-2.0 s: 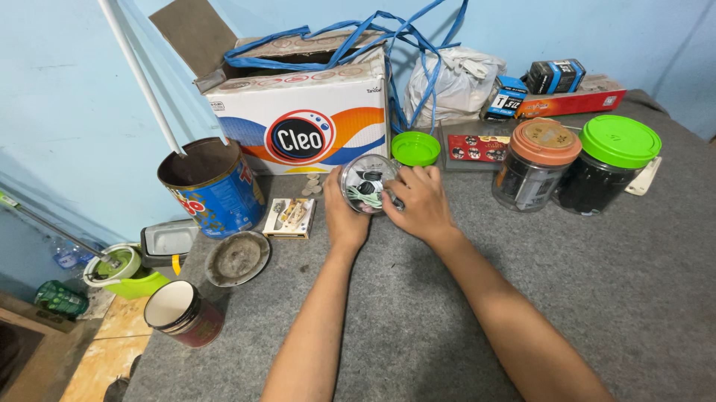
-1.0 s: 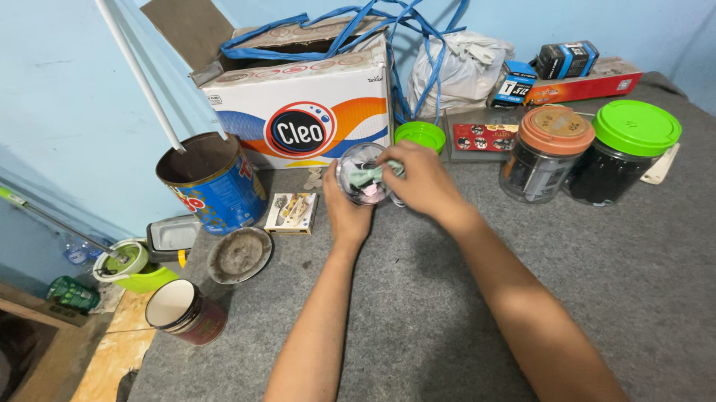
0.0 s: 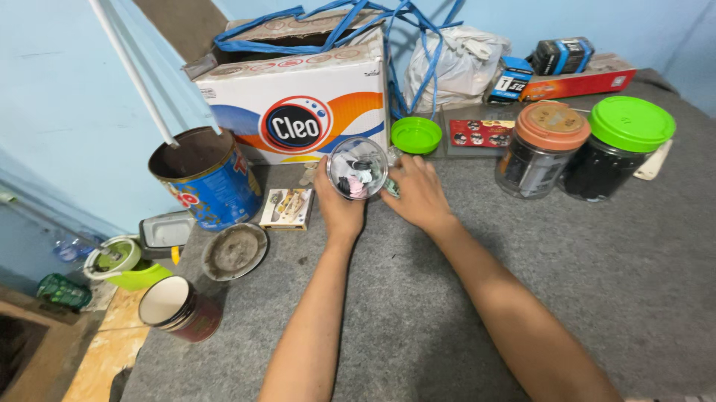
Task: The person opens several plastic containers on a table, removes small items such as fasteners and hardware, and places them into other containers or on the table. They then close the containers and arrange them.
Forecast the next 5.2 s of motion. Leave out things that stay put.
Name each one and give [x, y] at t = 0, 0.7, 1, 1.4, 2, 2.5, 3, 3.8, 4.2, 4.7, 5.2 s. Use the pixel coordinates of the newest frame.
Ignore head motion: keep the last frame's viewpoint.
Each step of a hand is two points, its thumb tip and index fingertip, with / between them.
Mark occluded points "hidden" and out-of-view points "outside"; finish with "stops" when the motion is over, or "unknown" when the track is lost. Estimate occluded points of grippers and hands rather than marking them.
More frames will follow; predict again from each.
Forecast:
clear jar with green label: [357, 170] [363, 171] [370, 179] [372, 178] [349, 167] [365, 173] [378, 182] [346, 167] [365, 175] [370, 178] [360, 173]
black coiled cable: [360, 165] [367, 166] [373, 170] [377, 169] [399, 150] hidden hidden [397, 183] stops
pale blue-white coiled cable: hidden hidden hidden hidden [360, 173] [371, 178] [378, 163] [392, 135] [403, 167] [399, 166] [395, 164]
black bundled cable: [343, 185] [348, 185] [346, 185] [344, 185] [342, 184] [349, 184] [347, 185] [345, 186] [350, 188] [356, 185] [362, 182]
left hand: [364, 183]/[323, 156] [363, 183]/[330, 155] [363, 189]/[344, 154] [363, 188]/[346, 154] [363, 183]/[323, 156] [363, 185]/[332, 154] [370, 198]/[355, 156] [364, 183]/[322, 157] [368, 187]/[331, 156] [367, 184]/[345, 155] [369, 184]/[333, 155]
right hand: [383, 193]/[389, 177] [401, 165]/[398, 154] [380, 187]/[371, 170] [384, 186]/[374, 172] [406, 164]/[391, 153] [409, 159]/[405, 152] [381, 200]/[375, 185] [405, 150]/[408, 139] [403, 169]/[405, 159] [363, 196]/[366, 196] [362, 187]/[364, 172]

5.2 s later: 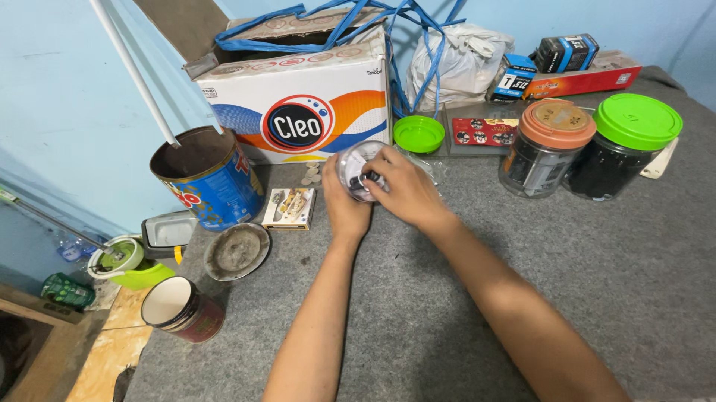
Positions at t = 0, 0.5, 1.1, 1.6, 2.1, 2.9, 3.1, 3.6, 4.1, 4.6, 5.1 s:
clear jar with green label: [362, 171] [359, 168] [370, 175] [375, 175] [346, 162] [352, 154] stops
black bundled cable: [365, 180] [409, 169] hidden hidden [386, 169] stops
pink bundled cable: [361, 184] [360, 183] [367, 185] [374, 186] [400, 138] [387, 157] stops
orange screw lid: [557, 122] [557, 122] [557, 122] [557, 122] [557, 122] [557, 122] [557, 122] [557, 122] [557, 119] [555, 119] [516, 126]
clear plastic jar: [537, 162] [537, 162] [537, 162] [537, 162] [537, 162] [537, 162] [537, 162] [537, 162] [539, 161] [535, 160] [502, 166]
left hand: [372, 182]/[335, 152] [368, 182]/[329, 155] [366, 190]/[346, 152] [369, 193]/[349, 152] [367, 181]/[321, 155] [368, 192]/[319, 163] [364, 183]/[321, 159] [390, 191]/[380, 170] [468, 182]/[463, 150] [486, 186]/[475, 156] [498, 183]/[471, 147]
right hand: [365, 185]/[367, 170] [406, 167]/[412, 164] [368, 196]/[364, 186] [378, 197]/[379, 182] [410, 144]/[411, 140] [379, 199]/[376, 179] [387, 201]/[382, 183] [513, 201]/[515, 192] [523, 185]/[572, 159] [512, 186]/[574, 154] [500, 203]/[538, 163]

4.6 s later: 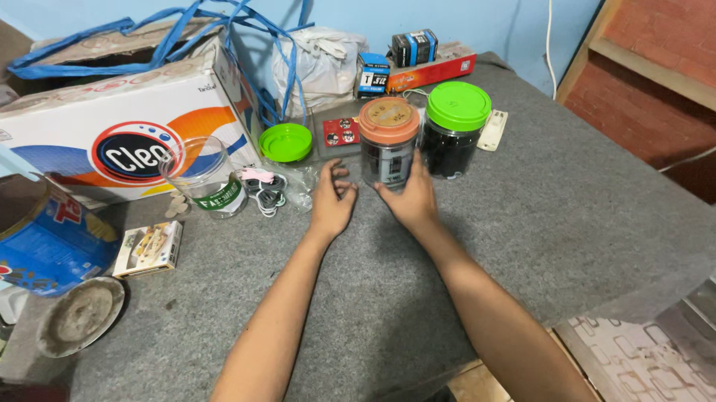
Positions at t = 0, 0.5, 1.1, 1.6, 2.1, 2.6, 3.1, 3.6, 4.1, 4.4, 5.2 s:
orange screw lid: [389, 117] [358, 128] [349, 145] [362, 163] [360, 167] [358, 168] [362, 171] [357, 171] [355, 168] [355, 164] [375, 151]
clear plastic jar: [387, 156] [359, 166] [351, 171] [359, 177] [361, 179] [359, 178] [360, 179] [358, 179] [358, 178] [357, 176] [340, 164]
left hand: [354, 187]/[339, 159] [360, 183]/[329, 153] [361, 190]/[307, 146] [351, 194]/[322, 145] [357, 195]/[325, 147] [359, 199]/[322, 147] [354, 198]/[327, 148] [350, 197]/[324, 150] [351, 197]/[321, 149] [355, 200]/[320, 148] [353, 184]/[305, 153]
right hand: [376, 183]/[420, 145] [369, 202]/[396, 158] [365, 200]/[380, 151] [352, 201]/[398, 133] [351, 205]/[392, 135] [353, 206]/[384, 139] [349, 203]/[390, 136] [345, 205]/[380, 140] [344, 204]/[389, 137] [347, 200]/[389, 138] [367, 178]/[411, 135]

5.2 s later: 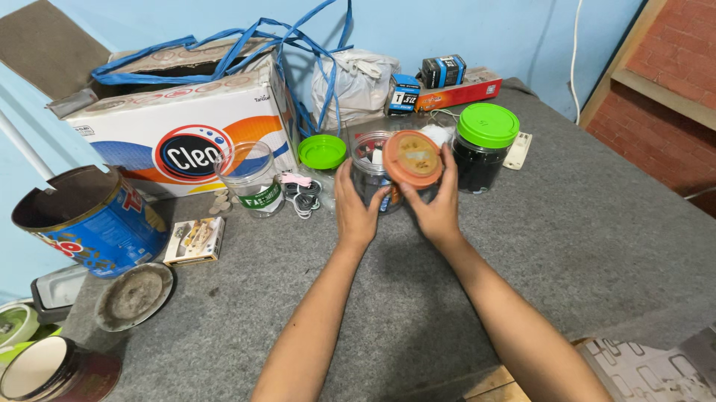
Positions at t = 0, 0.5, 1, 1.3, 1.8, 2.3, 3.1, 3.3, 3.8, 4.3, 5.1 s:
orange screw lid: [413, 159] [384, 173] [341, 167] [331, 164] [343, 154] [322, 136] [321, 143] stops
blue tube with cap: hidden hidden [385, 190] [390, 187] [398, 183] [393, 172] [386, 181] [384, 182] [396, 192] stops
small white box: hidden hidden [390, 162] [389, 159] [398, 153] [386, 150] [392, 152] [393, 152] [394, 178] [389, 182] [386, 176]
left hand: [388, 190]/[347, 159] [374, 182]/[354, 162] [330, 178]/[312, 164] [323, 178]/[303, 166] [341, 177]/[325, 164] [328, 162]/[316, 155] [335, 157]/[325, 136] [354, 158]/[338, 145] [393, 201]/[352, 154] [387, 205]/[350, 160] [386, 204]/[349, 159]
right hand: [403, 184]/[447, 146] [383, 206]/[413, 150] [375, 208]/[416, 156] [379, 208]/[412, 157] [386, 200]/[423, 160] [387, 203]/[415, 160] [390, 202]/[412, 162] [392, 201]/[417, 162] [396, 202]/[422, 154] [397, 201]/[408, 184] [391, 200]/[405, 180]

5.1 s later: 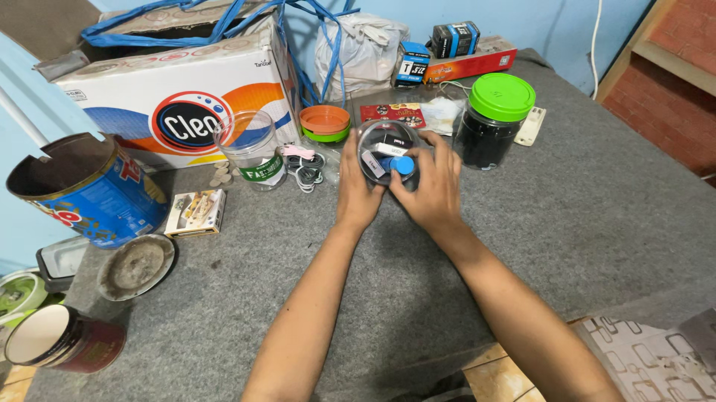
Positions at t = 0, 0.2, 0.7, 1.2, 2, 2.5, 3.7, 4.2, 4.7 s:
clear plastic jar: [387, 152] [386, 147] [383, 149] [354, 141] [363, 142] [371, 148] [387, 167] [375, 161] [383, 164]
blue tube with cap: [398, 165] [403, 161] [418, 155] [448, 139] [408, 134] [414, 130] stops
small white box: [390, 150] [391, 146] [389, 147] [359, 151] [366, 153] [372, 158] [382, 174] [380, 165] [379, 171]
small black box: [396, 141] [397, 138] [392, 137] [366, 143] [374, 146] [381, 151] [396, 175] [392, 160] [393, 171]
left hand: [389, 179]/[351, 130] [394, 180]/[348, 132] [398, 180]/[346, 133] [384, 167]/[324, 138] [386, 172]/[332, 135] [389, 179]/[339, 135] [386, 187]/[360, 141] [389, 181]/[345, 137] [389, 185]/[350, 137]
right hand: [394, 175]/[410, 153] [398, 171]/[413, 147] [425, 159]/[440, 138] [449, 138]/[481, 118] [403, 156]/[417, 138] [414, 159]/[431, 144] [387, 192]/[396, 165] [387, 179]/[397, 156] [381, 182]/[394, 161]

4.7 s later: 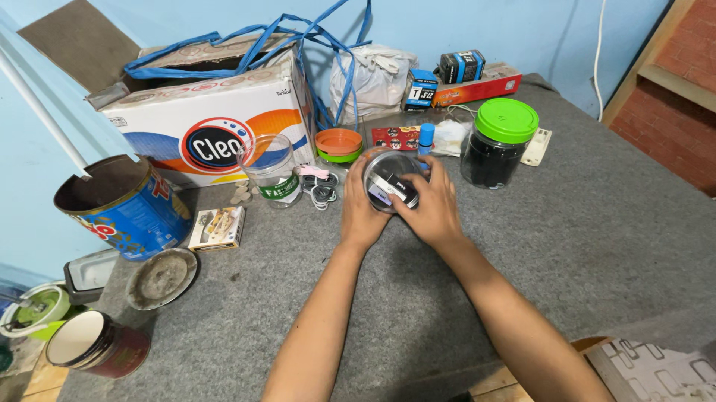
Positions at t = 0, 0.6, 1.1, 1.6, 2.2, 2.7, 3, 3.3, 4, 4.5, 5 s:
clear plastic jar: [393, 181] [396, 184] [380, 175] [349, 163] [352, 164] [360, 165] [359, 164] [358, 164] [351, 164] [356, 163] [364, 167]
small white box: [389, 188] [399, 186] [393, 181] [418, 153] [387, 215] [387, 215] [387, 215] [387, 215] [398, 200] [404, 176] [405, 176]
small black box: [403, 188] [408, 182] [409, 173] [422, 149] [378, 201] [397, 188] [397, 184] [395, 190] stops
left hand: [399, 201]/[361, 156] [400, 200]/[369, 157] [396, 196]/[350, 154] [380, 180]/[320, 159] [381, 181]/[319, 161] [382, 185]/[328, 159] stops
right hand: [391, 198]/[403, 178] [399, 196]/[412, 173] [400, 193]/[409, 165] [432, 166]/[454, 145] [393, 230]/[398, 193] [410, 192]/[421, 175] [404, 195]/[416, 180] [393, 203]/[411, 182] [397, 215]/[407, 190] [400, 207]/[409, 173] [407, 200]/[412, 174]

